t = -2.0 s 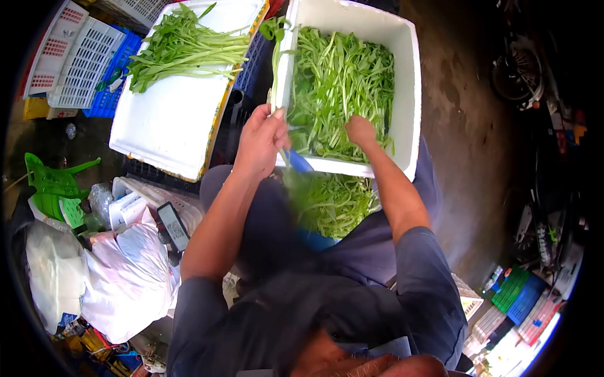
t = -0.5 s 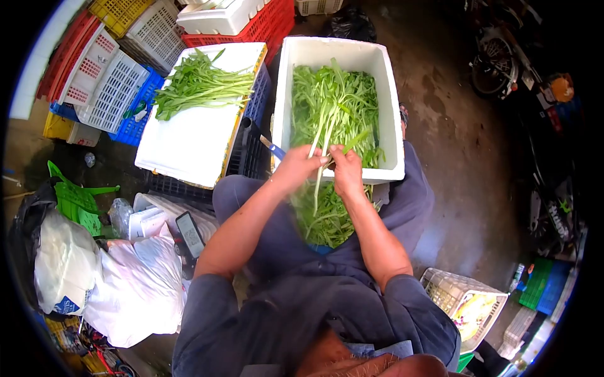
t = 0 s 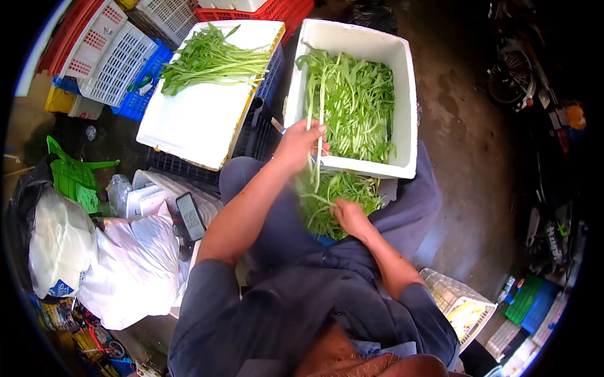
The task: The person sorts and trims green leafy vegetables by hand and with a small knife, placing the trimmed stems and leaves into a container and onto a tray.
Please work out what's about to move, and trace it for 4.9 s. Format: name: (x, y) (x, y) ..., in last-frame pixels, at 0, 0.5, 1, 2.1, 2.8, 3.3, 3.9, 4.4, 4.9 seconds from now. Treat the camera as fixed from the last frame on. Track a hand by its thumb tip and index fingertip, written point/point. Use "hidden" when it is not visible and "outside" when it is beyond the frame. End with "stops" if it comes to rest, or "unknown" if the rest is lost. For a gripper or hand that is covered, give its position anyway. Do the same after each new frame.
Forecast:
bunch of green leafy stalks: (316, 108) (336, 110) (303, 93) (271, 77) (304, 87) (309, 118) (314, 117) (341, 122) (326, 121)
small blue-handled knife: (280, 127) (288, 133) (309, 150) (296, 107) (275, 119) (283, 132) (283, 130) (290, 134) (286, 131)
left hand: (323, 128)/(323, 127) (338, 140)/(334, 139) (307, 108)/(307, 107) (284, 95)/(285, 98) (317, 115)/(316, 115) (330, 134)/(326, 135) (325, 134)/(325, 132) (342, 150)/(343, 146) (331, 135)/(332, 134)
right hand: (333, 210)/(336, 206) (350, 114)/(350, 118) (350, 194)/(351, 191) (344, 66)/(341, 66) (390, 134)/(389, 136) (335, 171)/(337, 167) (335, 184)/(334, 184) (355, 146)/(349, 146) (340, 167)/(339, 174)

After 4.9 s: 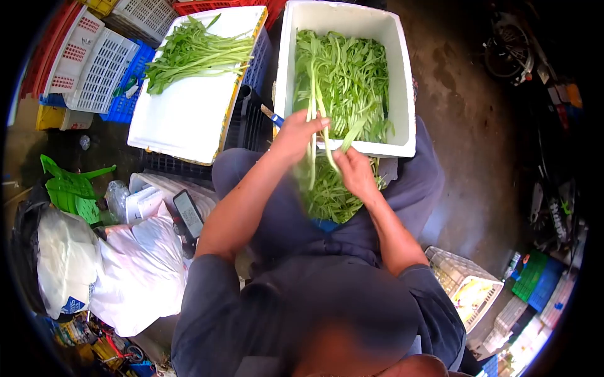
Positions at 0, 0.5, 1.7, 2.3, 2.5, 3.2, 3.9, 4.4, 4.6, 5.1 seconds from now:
bunch of green leafy stalks: (316, 104) (274, 79) (263, 72) (283, 81) (257, 79) (254, 74) (309, 91) (297, 91) (305, 98) (302, 97)
small blue-handled knife: (275, 118) (301, 135) (293, 131) (299, 129) (288, 124) (288, 119) (269, 117) (297, 140) (268, 117) (271, 114)
left hand: (323, 118)/(324, 117) (287, 89)/(287, 87) (285, 92)/(281, 93) (298, 94)/(296, 94) (273, 86)/(271, 88) (272, 84)/(269, 88) (323, 116)/(322, 113) (309, 111)/(307, 113) (320, 116)/(316, 116) (316, 110)/(316, 110)
right hand: (335, 152)/(335, 158) (343, 130)/(343, 128) (366, 99)/(367, 103) (360, 149)/(356, 145) (352, 179)/(347, 171) (304, 107)/(303, 110) (340, 130)/(340, 121) (329, 160)/(331, 161) (334, 171)/(335, 174) (326, 172)/(328, 175)

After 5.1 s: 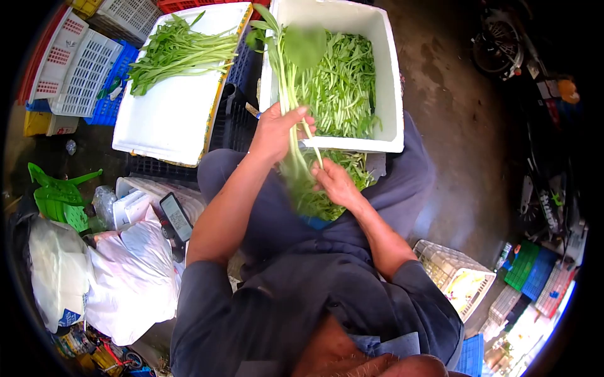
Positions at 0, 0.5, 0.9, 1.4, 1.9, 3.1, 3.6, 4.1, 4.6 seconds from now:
bunch of green leafy stalks: (288, 94) (254, 86) (254, 72) (259, 74) (291, 89) (313, 130) (310, 134) (279, 118) (300, 127)
small blue-handled knife: (256, 113) (290, 131) (288, 117) (286, 124) (255, 112) (272, 128) (273, 128) (257, 116) (270, 123)
left hand: (302, 107)/(302, 107) (260, 81)/(264, 84) (264, 79)/(268, 81) (271, 81)/(273, 84) (310, 108)/(305, 105) (325, 145)/(324, 134) (322, 145)/(322, 134) (286, 120)/(283, 111) (303, 131)/(307, 123)
right hand: (314, 170)/(316, 174) (348, 130)/(348, 130) (347, 101)/(352, 102) (356, 81)/(357, 84) (356, 118)/(356, 118) (331, 163)/(334, 147) (331, 147)/(328, 146) (342, 198)/(344, 197) (341, 157)/(338, 129)

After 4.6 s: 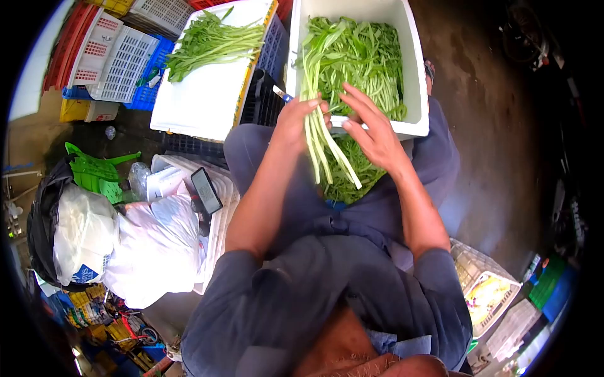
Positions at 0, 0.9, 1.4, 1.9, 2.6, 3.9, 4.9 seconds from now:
bunch of green leafy stalks: (312, 99) (302, 98) (296, 87) (299, 78) (246, 44) (303, 58) (300, 69)
small blue-handled knife: (284, 95) (278, 92) (277, 90) (279, 86) (290, 86) (268, 90) (263, 89)
left hand: (314, 101)/(320, 95) (305, 90)/(307, 86) (308, 91)/(308, 87) (310, 88)/(314, 87) (267, 45)/(262, 49) (319, 73)/(316, 65) (316, 73)/(316, 66)
right hand: (347, 122)/(345, 97) (353, 156)/(351, 162) (346, 153)/(354, 130) (313, 148)/(315, 129) (331, 81)/(337, 84) (324, 112)/(329, 93) (328, 148)/(326, 165)

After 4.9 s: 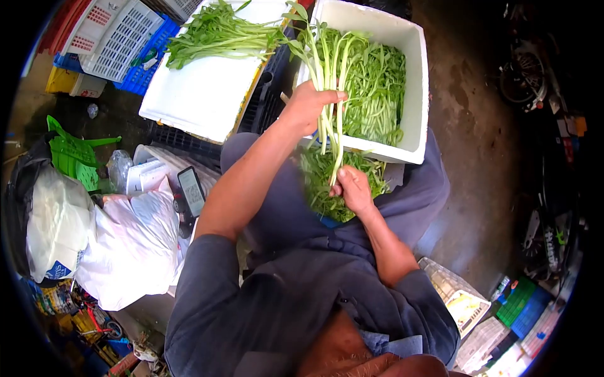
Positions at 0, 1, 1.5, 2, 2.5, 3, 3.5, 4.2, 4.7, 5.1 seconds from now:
bunch of green leafy stalks: (327, 85) (333, 81) (346, 86) (343, 84) (341, 90) (338, 83) (329, 80) (284, 42) (285, 42) (287, 47)
small blue-handled knife: (285, 98) (292, 96) (295, 95) (294, 95) (291, 97) (291, 94) (303, 94) (319, 94) (318, 101) (319, 108)
left hand: (344, 94)/(343, 86) (344, 99)/(345, 92) (351, 104)/(354, 99) (350, 107)/(352, 106) (348, 104)/(349, 103) (348, 100)/(348, 96) (335, 91)/(340, 85) (300, 53)/(299, 50) stops
right hand: (339, 169)/(333, 184) (337, 179)/(339, 174) (395, 93)/(395, 88) (388, 81)/(391, 80) (404, 87)/(399, 89) (376, 145)/(374, 142) (332, 122)/(330, 121) (339, 82)/(357, 82) (386, 95)/(395, 96) (383, 102)/(383, 103)

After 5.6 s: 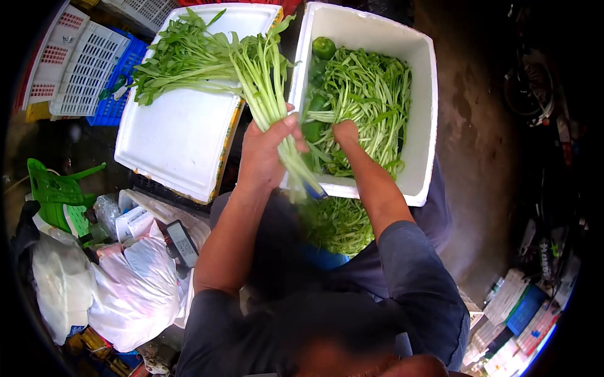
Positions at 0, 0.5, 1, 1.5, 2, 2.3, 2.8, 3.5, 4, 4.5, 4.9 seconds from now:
bunch of green leafy stalks: (267, 99) (274, 105) (339, 144) (354, 162) (320, 158) (333, 156) (326, 152) (298, 118) (320, 130) (340, 148) (328, 146)
small blue-handled knife: (312, 188) (311, 195) (280, 186) (289, 196) (260, 219) (283, 187) (285, 176) hidden hidden (286, 187) (280, 177)
left hand: (292, 117)/(290, 108) (303, 126)/(298, 115) (360, 180)/(356, 164) (365, 200)/(366, 179) (339, 171)/(337, 161) (353, 185)/(348, 166) (344, 172)/(338, 162) (318, 137)/(313, 112) (343, 157)/(336, 140) (362, 188)/(363, 166) (348, 176)/(347, 154)
right hand: (336, 126)/(337, 131) (339, 114)/(344, 118) (367, 195)/(373, 191) (369, 211)/(377, 193) (350, 233)/(349, 227) (362, 241)/(365, 228) (354, 221)/(351, 223) (383, 152)/(388, 156) (397, 168)/(399, 169) (355, 216)/(363, 204) (366, 212)/(367, 199)

